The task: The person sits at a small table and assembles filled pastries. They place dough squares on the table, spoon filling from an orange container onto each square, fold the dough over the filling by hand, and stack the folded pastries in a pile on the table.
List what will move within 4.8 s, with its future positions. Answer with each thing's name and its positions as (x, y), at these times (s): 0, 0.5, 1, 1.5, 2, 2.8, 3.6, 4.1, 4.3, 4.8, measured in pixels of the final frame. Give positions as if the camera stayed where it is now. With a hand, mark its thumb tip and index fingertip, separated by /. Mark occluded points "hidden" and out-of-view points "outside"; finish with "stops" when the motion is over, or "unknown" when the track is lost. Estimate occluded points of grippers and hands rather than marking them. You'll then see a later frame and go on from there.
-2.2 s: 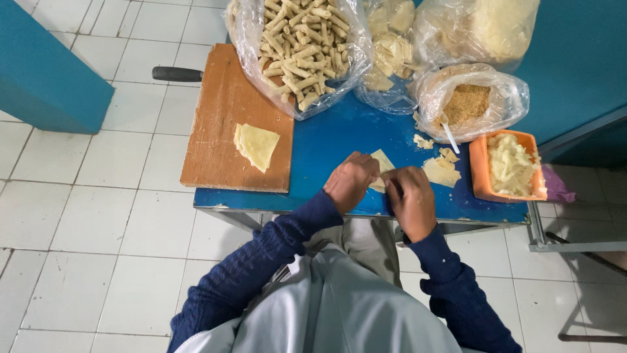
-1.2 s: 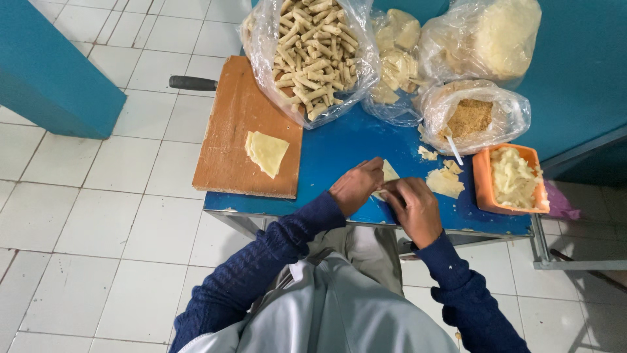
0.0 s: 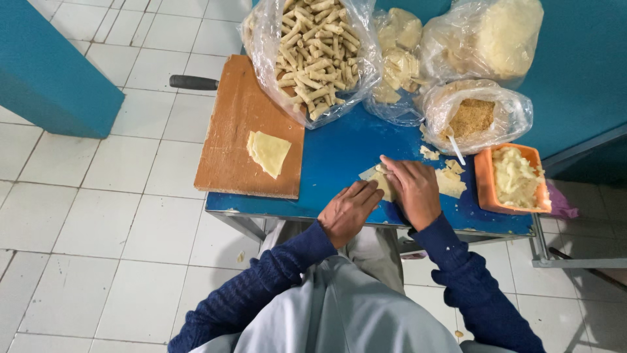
white plastic spoon: (456, 148) (455, 145) (454, 143) (456, 141) (464, 145) (402, 192) (469, 130) stops
thin dough wrapper: (379, 183) (379, 183) (379, 183) (379, 183) (379, 183) (379, 183) (379, 183) (389, 181) stops
left hand: (373, 209)/(382, 192) (374, 210)/(385, 194) (376, 210)/(383, 195) (373, 209)/(382, 195) (372, 206)/(380, 192) (364, 187)/(362, 181) (363, 184)/(363, 180) (366, 196)/(373, 183) (365, 191)/(372, 181) (381, 184)/(375, 176)
right hand: (391, 176)/(384, 158) (426, 93)/(424, 77) (459, 157)/(464, 144) (465, 149)/(464, 146) (475, 158)/(473, 151) (424, 206)/(418, 196) (472, 154)/(474, 138) (400, 191)/(405, 186) (400, 189)/(405, 185) (396, 197)/(397, 189)

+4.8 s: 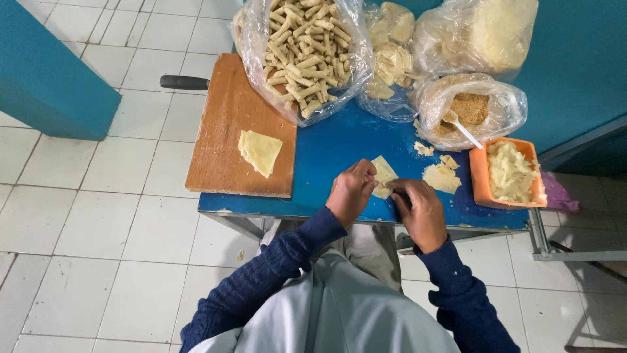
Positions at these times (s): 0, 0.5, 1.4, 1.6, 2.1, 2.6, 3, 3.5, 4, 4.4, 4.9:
left hand: (376, 182)/(371, 173) (375, 178)/(376, 177) (373, 173)/(374, 174) (374, 172)/(373, 172) (375, 170)/(374, 168) (377, 182)/(375, 177) (376, 181)/(375, 173) (357, 197)/(368, 188) (355, 201)/(367, 184) (367, 186)/(367, 175) (372, 179)/(372, 174)
right hand: (392, 194)/(393, 186) (390, 177)/(393, 175) (380, 184)/(385, 181) (382, 184)/(386, 180) (384, 183)/(386, 177) (386, 182)/(384, 178) (383, 182)/(384, 178) (382, 178)/(384, 176) (381, 176)/(383, 175) (383, 176)/(383, 172) (378, 181)/(381, 177)

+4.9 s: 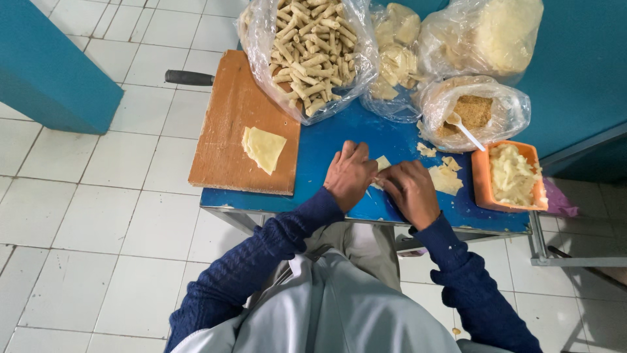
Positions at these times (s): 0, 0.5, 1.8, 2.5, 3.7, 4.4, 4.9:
white plastic spoon: (466, 131) (466, 131) hidden (463, 130) (463, 147) (385, 187) (485, 124)
thin dough wrapper: (382, 163) (382, 163) (382, 163) (396, 169) (372, 182) stops
left hand: (373, 179)/(373, 174) (372, 175)/(372, 174) (369, 181)/(369, 166) (390, 171)/(387, 166) (353, 185)/(354, 162) (362, 182)/(359, 161) (369, 197)/(368, 174)
right hand: (379, 181)/(382, 178) (382, 181)/(384, 174) (439, 84)/(440, 60) (472, 136)/(475, 139) (476, 163)/(471, 154) (412, 202)/(403, 191) (493, 136)/(493, 129)

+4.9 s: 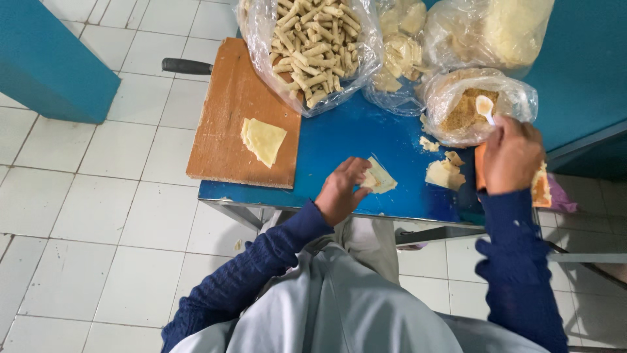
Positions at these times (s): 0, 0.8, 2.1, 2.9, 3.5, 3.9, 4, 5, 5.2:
white plastic spoon: (490, 118) (470, 123) stops
thin dough wrapper: (377, 177) (374, 174) (371, 172) (374, 167) (376, 159) (375, 150) (365, 89) hidden hidden
stack of dough wrappers: (264, 140) (264, 140) (264, 140) (264, 140) (264, 140) (264, 140) (265, 142) (367, 155) (364, 155)
left hand: (369, 191)/(369, 168) (367, 188)/(371, 179) (367, 176)/(369, 169) (367, 170)/(369, 163) (362, 157)/(367, 153) (268, 130)/(250, 117) (260, 131)/(243, 120) (364, 158)/(362, 150) (363, 163)/(358, 156)
right hand: (497, 131)/(497, 124) (377, 193)/(385, 176) (377, 173)/(376, 169) (379, 173)/(383, 167) (386, 169)/(384, 157) (381, 151)/(377, 140) (378, 99)/(376, 85) (371, 165)/(377, 154) (367, 168)/(371, 158)

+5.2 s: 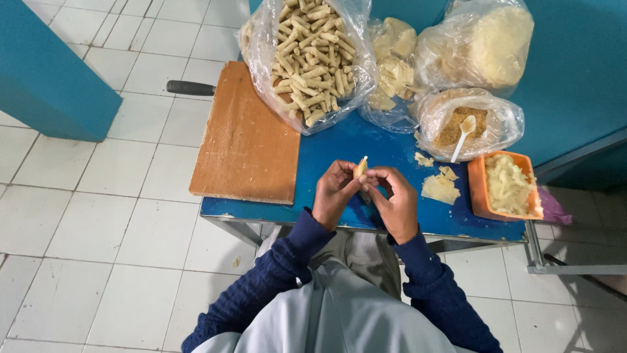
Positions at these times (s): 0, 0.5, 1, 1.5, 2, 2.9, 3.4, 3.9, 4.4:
stack of dough wrappers: (362, 171) (361, 177) (360, 179) (357, 180) (356, 181) (358, 183) (356, 181) (356, 181) (346, 181)
left hand: (361, 179)/(356, 171) (357, 178)/(355, 179) (356, 177)/(354, 177) (358, 181)/(352, 174) (356, 182)/(352, 174) (358, 181)/(353, 178) (358, 183)/(351, 178) (361, 187)/(354, 178) (338, 171)/(331, 165)
right hand: (365, 183)/(369, 173) (368, 181)/(370, 176) (370, 180)/(369, 176) (369, 184)/(365, 179) (368, 184)/(364, 178) (371, 186)/(367, 185) (366, 190)/(369, 185) (371, 190)/(367, 190) (415, 172)/(410, 171)

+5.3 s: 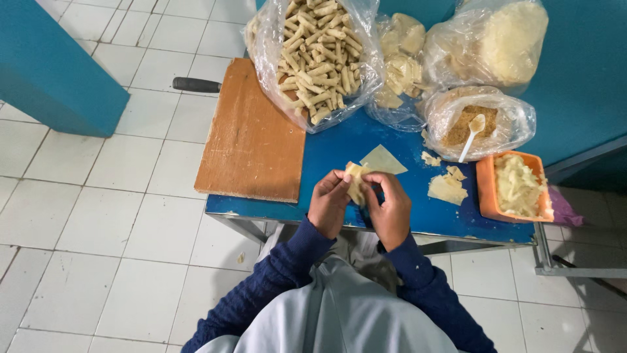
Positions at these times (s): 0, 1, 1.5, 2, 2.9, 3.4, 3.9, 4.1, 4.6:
stack of dough wrappers: (356, 181) (347, 179) (352, 180) (361, 188) (345, 177) (339, 175) (379, 186) stops
thin dough wrapper: hidden hidden hidden hidden (412, 158) (381, 171) (378, 167) (378, 167) hidden
left hand: (347, 176)/(350, 178) (335, 176)/(337, 179) (340, 177)/(342, 179) (351, 179)/(354, 183) (330, 178)/(325, 182) (325, 176)/(321, 179) (367, 189)/(359, 187) (363, 187)/(357, 184) (364, 197)/(366, 170)
right hand: (363, 184)/(369, 177) (384, 178)/(376, 168) (377, 181)/(377, 165) (369, 190)/(365, 188) (430, 149)/(428, 149) (377, 184)/(376, 181) (390, 180)/(392, 182) (390, 180)/(397, 176) (402, 171)/(400, 160)

